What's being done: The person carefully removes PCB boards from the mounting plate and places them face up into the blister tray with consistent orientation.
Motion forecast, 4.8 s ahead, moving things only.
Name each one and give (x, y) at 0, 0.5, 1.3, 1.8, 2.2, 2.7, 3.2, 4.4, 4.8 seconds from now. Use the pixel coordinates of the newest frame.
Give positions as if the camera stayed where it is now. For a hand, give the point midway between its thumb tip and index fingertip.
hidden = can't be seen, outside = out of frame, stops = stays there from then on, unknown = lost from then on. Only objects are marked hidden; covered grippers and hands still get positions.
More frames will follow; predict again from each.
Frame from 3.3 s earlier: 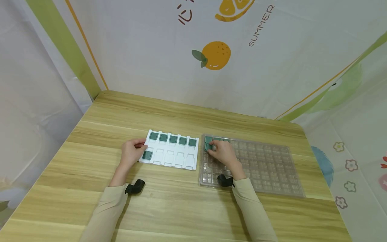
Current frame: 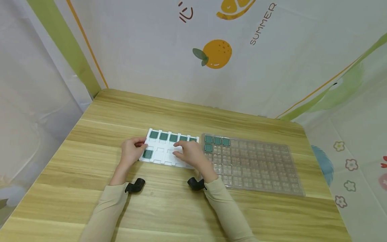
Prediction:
small green square PCB: (148, 154) (148, 154) (148, 154) (148, 154) (148, 154) (148, 153) (153, 152) (177, 148) (184, 147)
right hand: (171, 150) (161, 151) (151, 153) (146, 154) (145, 155) (146, 154) (151, 153) (175, 149) (183, 148)

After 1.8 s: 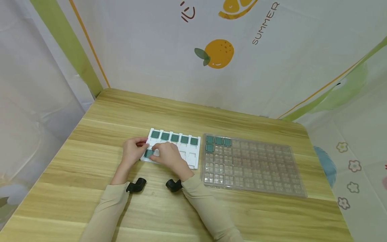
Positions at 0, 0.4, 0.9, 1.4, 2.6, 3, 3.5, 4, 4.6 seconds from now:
small green square PCB: (149, 154) (149, 154) (149, 153) (155, 152) (178, 148) (186, 147) (196, 146) (205, 146) (216, 147)
right hand: (147, 154) (147, 154) (147, 154) (153, 153) (176, 149) (184, 148) (194, 147) (203, 147) (214, 148)

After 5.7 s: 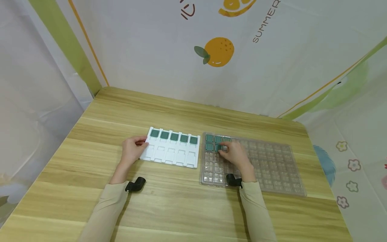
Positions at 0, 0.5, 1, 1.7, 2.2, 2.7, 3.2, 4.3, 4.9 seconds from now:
small green square PCB: (193, 140) (193, 140) (193, 140) (193, 140) (194, 140) (194, 140) (194, 139) (202, 141) (210, 142)
right hand: (216, 148) (213, 148) (204, 144) (192, 140) (191, 140) (191, 141) (191, 140) (199, 141) (207, 143)

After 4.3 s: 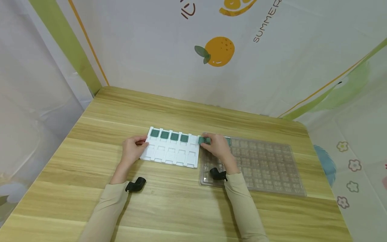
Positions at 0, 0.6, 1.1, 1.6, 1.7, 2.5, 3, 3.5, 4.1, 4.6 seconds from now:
small green square PCB: (203, 141) (210, 142) (217, 144) (223, 145) (225, 146) (228, 149) stops
right hand: (199, 141) (207, 143) (214, 145) (221, 147) (222, 147) (226, 149) (226, 150) (225, 150) (217, 146) (210, 144)

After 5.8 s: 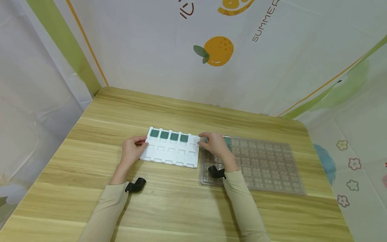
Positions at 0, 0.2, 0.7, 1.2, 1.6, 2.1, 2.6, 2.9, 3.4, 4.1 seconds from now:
right hand: (195, 140) (193, 140) (188, 138) (184, 138) (182, 139) (181, 139) (181, 139) (181, 138) (182, 138) (186, 139)

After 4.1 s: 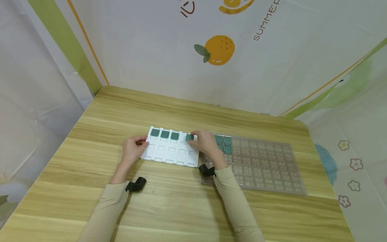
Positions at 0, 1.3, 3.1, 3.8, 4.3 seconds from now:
small green square PCB: (190, 138) (204, 144) (210, 155) stops
right hand: (187, 138) (201, 145) (207, 155) stops

